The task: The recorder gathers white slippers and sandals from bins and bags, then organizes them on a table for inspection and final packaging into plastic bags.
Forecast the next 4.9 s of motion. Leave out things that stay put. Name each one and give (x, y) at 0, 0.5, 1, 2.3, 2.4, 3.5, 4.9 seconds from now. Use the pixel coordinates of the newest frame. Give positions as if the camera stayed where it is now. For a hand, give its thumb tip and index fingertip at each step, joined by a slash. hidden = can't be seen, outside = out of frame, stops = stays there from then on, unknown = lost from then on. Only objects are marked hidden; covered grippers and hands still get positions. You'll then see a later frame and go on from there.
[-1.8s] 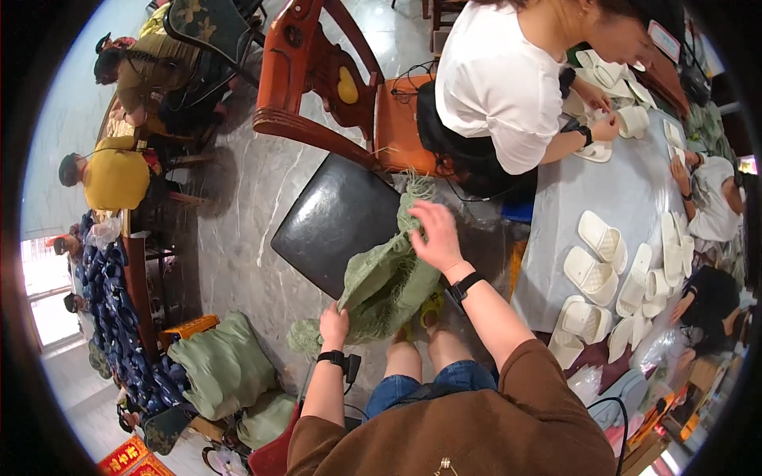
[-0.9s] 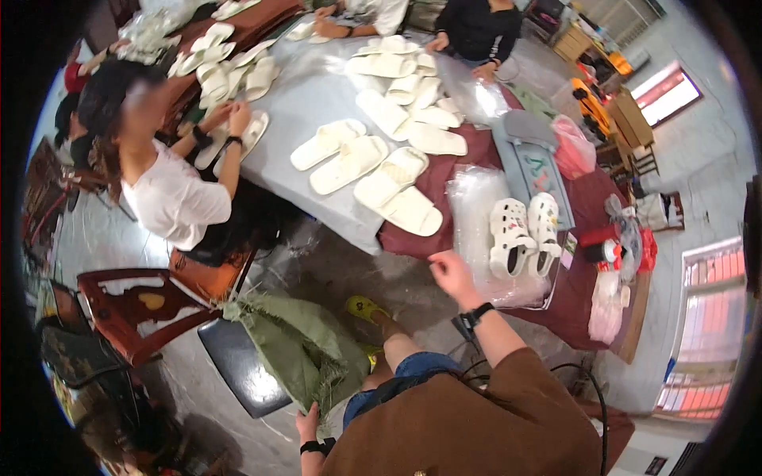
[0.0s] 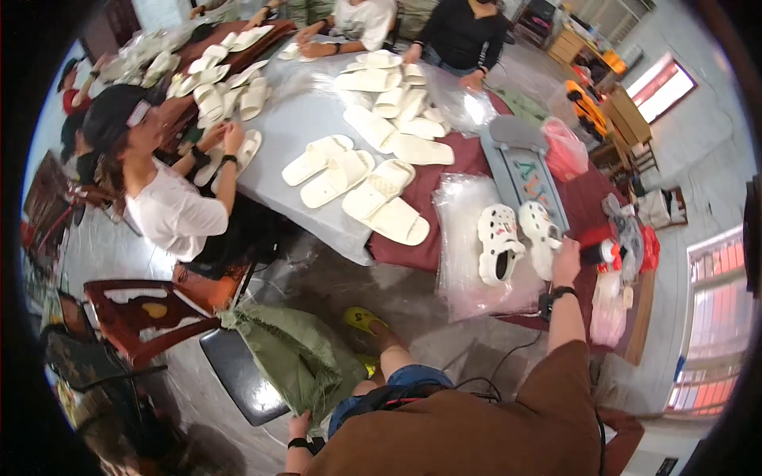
white clog with charms: (541, 236) (423, 211) (179, 342) (217, 321) (221, 322) (230, 332) (230, 332)
white clog with charms: (498, 243) (498, 243) (498, 243) (498, 243) (498, 243) (498, 243) (335, 419)
left hand: (310, 411)/(304, 415) (313, 406)/(311, 410) (316, 405)/(311, 407) (316, 407)/(311, 409) (317, 408)/(311, 411) (315, 422)/(315, 419) (296, 424)/(301, 414)
right hand: (561, 250)/(564, 240) (496, 231)/(494, 218) (213, 314)/(210, 314) (244, 306)/(245, 297) (248, 302)/(252, 299) (451, 265)/(454, 257) (348, 398)/(332, 400)

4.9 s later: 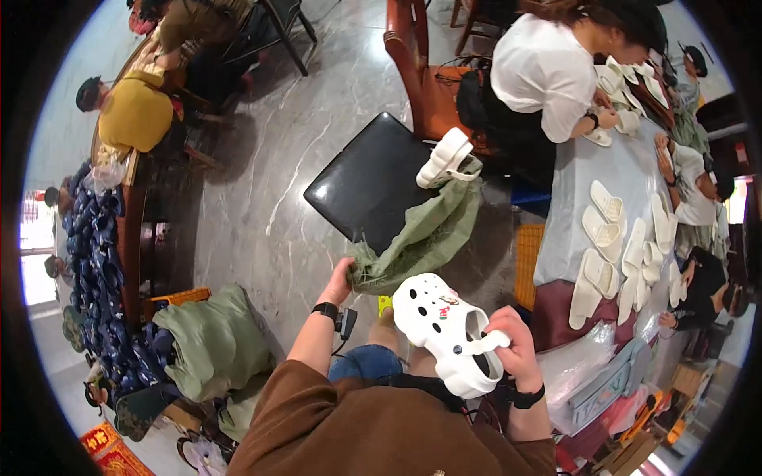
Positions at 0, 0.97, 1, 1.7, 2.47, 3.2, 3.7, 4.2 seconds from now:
white clog with charms: (446, 333) (458, 334) (459, 334) (351, 326) (346, 272) (357, 267) stops
left hand: (350, 258)/(362, 261) (370, 261)/(340, 243) (372, 263)/(342, 239) (308, 301)/(333, 291) (328, 276)/(326, 271) (383, 297)/(391, 280) (392, 310)/(388, 300) (386, 284)/(380, 288)
right hand: (494, 344)/(490, 331) (494, 346)/(492, 332) (494, 345)/(492, 332) (390, 301)/(382, 292) (402, 282)/(409, 267) (449, 314)/(451, 298) (461, 316)/(459, 300) (479, 241)/(480, 232)

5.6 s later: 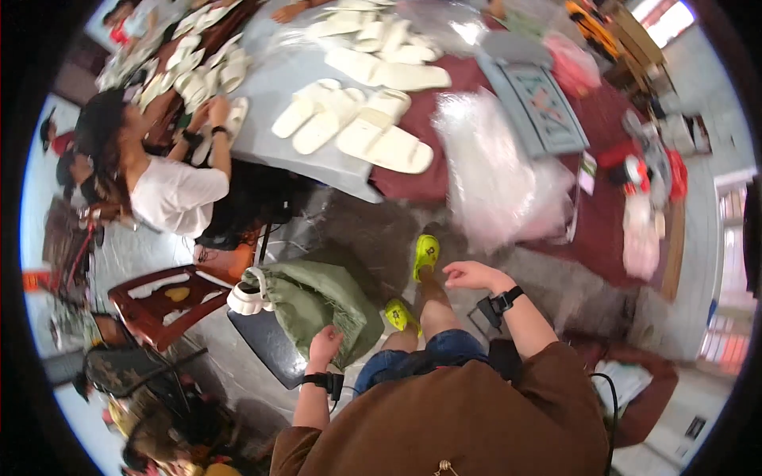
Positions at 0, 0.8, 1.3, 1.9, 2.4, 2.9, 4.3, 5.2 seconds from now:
red-backed chair with black seat: hidden (514, 424) (525, 417) (550, 382) (511, 355) (505, 364) (529, 266) hidden
left hand: (342, 335)/(333, 329) (392, 340)/(386, 335) (412, 348)/(403, 336) (374, 339)/(368, 329) (353, 355)/(347, 343) (367, 344)/(361, 330) (336, 272)/(330, 272) (417, 277)/(412, 278)
right hand: (448, 286)/(445, 271) outside (516, 471)/(517, 465) (566, 405)/(572, 400) (517, 392)/(523, 385) (512, 407)/(518, 401) (586, 220)/(591, 213) (594, 209)/(594, 205)

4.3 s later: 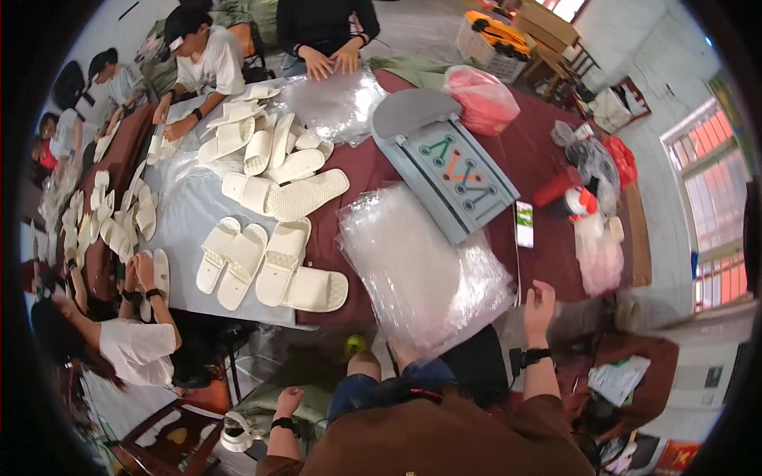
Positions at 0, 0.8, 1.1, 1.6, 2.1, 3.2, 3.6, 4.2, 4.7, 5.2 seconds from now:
pair of white slippers: (298, 274) (298, 274) (298, 274) (298, 274) (298, 274) (298, 274) (298, 274) (296, 262) (295, 275) (424, 314)
left hand: (302, 392)/(297, 391) (381, 369)/(377, 370) (372, 375)/(364, 377) (385, 373)/(388, 378) (388, 377)/(393, 382) (385, 354)/(376, 353) (350, 338)/(338, 332) (315, 247)/(293, 248) (295, 263)/(288, 257) (413, 290)/(410, 276)
right hand: (533, 293)/(537, 285) (540, 281)/(539, 278) (579, 267)/(579, 258) (510, 332)/(510, 330) (491, 292)/(489, 294) (475, 296)/(471, 288) (518, 329)/(516, 327) (488, 314)/(485, 313) (493, 324)/(489, 323) (464, 309)/(457, 298)

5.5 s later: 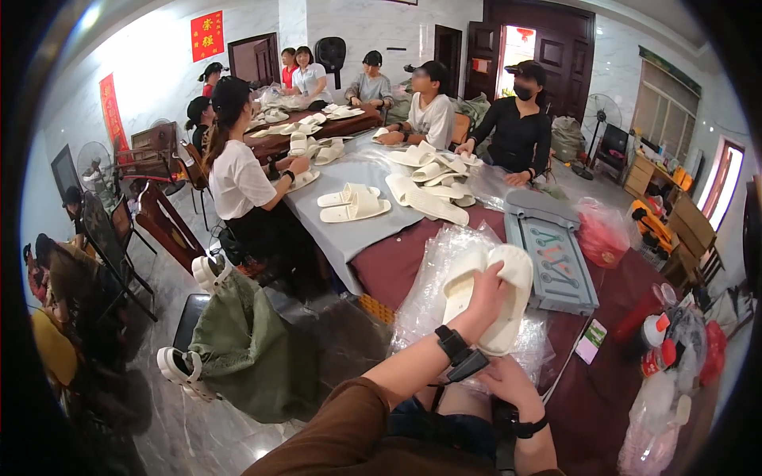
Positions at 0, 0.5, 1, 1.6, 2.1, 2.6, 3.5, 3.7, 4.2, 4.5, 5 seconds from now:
pair of white slippers: (488, 295) (488, 309) (478, 301) (470, 291) (568, 326) (577, 354) (522, 375) (500, 375) (482, 396) (500, 395) (510, 373)
left hand: (497, 265)/(498, 264) (458, 349)/(459, 321) (454, 360)/(457, 327) (454, 360)/(453, 323) (471, 331)/(488, 295) (464, 338)/(478, 325) (449, 338)/(453, 318) (463, 358)/(470, 330) (467, 337)/(476, 325) (477, 335)/(485, 316) (481, 354)/(498, 324)
right hand: (479, 375)/(481, 359) (510, 342)/(514, 337) (469, 305)/(484, 301) (475, 292)/(484, 296) (578, 331)/(568, 325) (589, 360)/(578, 353) (540, 384)/(547, 362) (522, 392)/(527, 373) (503, 407)/(504, 389) (511, 404)/(517, 395) (508, 385)/(516, 373)

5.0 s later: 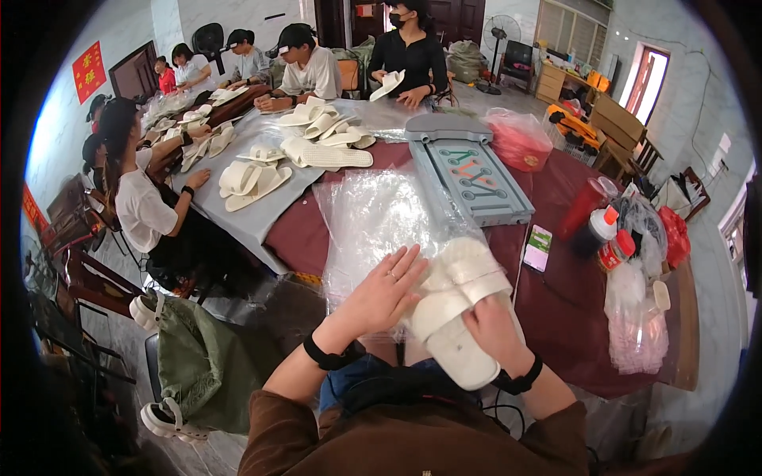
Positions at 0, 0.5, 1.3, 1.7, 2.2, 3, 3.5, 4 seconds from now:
pair of white slippers: (458, 307) (427, 297) (394, 254) (394, 254) (395, 263) (400, 239) (399, 274) (395, 260)
clear plastic bag: (393, 244) (402, 260) (391, 268) (402, 268) (400, 280) (399, 242) (395, 276) (388, 266)
left hand: (416, 298)/(424, 261) (429, 306)/(447, 277) (364, 298)/(342, 275) (357, 305)/(346, 293) (351, 314)/(351, 309) (334, 272)/(340, 267) (356, 313)/(355, 310) (383, 316)/(385, 302)
right hand: (461, 320)/(465, 305) (433, 302)/(441, 299) (425, 341)/(417, 320) (466, 267)/(470, 259) (461, 291)/(459, 284) (484, 244)/(482, 242) (446, 306)/(449, 287) (415, 326)/(427, 325)

